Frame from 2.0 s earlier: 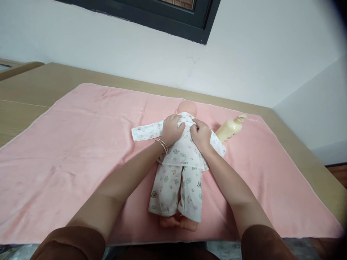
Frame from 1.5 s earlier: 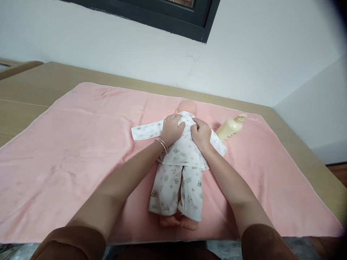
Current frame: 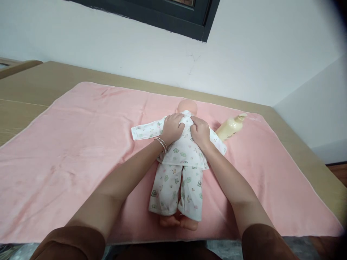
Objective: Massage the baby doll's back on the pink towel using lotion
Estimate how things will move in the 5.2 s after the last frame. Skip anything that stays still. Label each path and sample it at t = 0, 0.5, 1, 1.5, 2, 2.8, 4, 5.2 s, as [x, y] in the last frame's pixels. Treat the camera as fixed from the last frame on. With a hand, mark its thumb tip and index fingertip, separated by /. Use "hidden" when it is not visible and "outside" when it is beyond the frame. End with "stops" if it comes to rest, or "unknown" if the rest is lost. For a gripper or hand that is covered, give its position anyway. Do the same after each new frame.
left hand: [181, 123]/[185, 116] [181, 124]/[185, 118] [181, 124]/[184, 119] [181, 123]/[184, 118] [182, 122]/[184, 121] [178, 120]/[182, 118] [178, 120]/[183, 117] [222, 116]/[227, 113]
right hand: [194, 125]/[188, 119] [193, 125]/[190, 118] [193, 124]/[190, 118] [193, 123]/[190, 119] [193, 123]/[190, 120] [204, 117]/[201, 114] [187, 125]/[186, 114] [255, 128]/[242, 113]

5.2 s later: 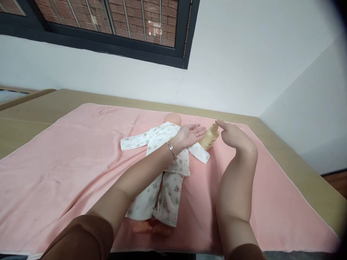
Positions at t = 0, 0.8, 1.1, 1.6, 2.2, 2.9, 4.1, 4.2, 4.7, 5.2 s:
left hand: [196, 127]/[201, 123] [182, 131]/[194, 133] [150, 114]/[173, 118] [171, 133]/[193, 134] [145, 123]/[168, 128] [149, 131]/[177, 129] [159, 124]/[166, 126] [158, 124]/[165, 125] [158, 126]/[164, 127] [165, 131]/[166, 127]
right hand: [225, 135]/[214, 122] [188, 127]/[187, 116] [131, 165]/[142, 127] [150, 173]/[165, 127] [114, 205]/[119, 150] [127, 197]/[136, 143] [167, 134]/[171, 127] [163, 139]/[165, 129] [165, 137]/[169, 128] [167, 136]/[170, 128]

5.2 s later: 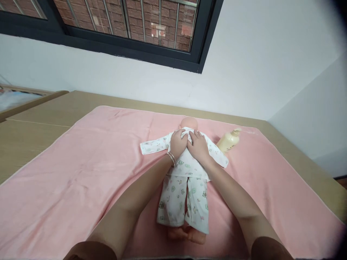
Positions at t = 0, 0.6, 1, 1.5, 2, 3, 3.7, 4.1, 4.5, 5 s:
right hand: [188, 140]/[189, 132] [192, 138]/[191, 132] stops

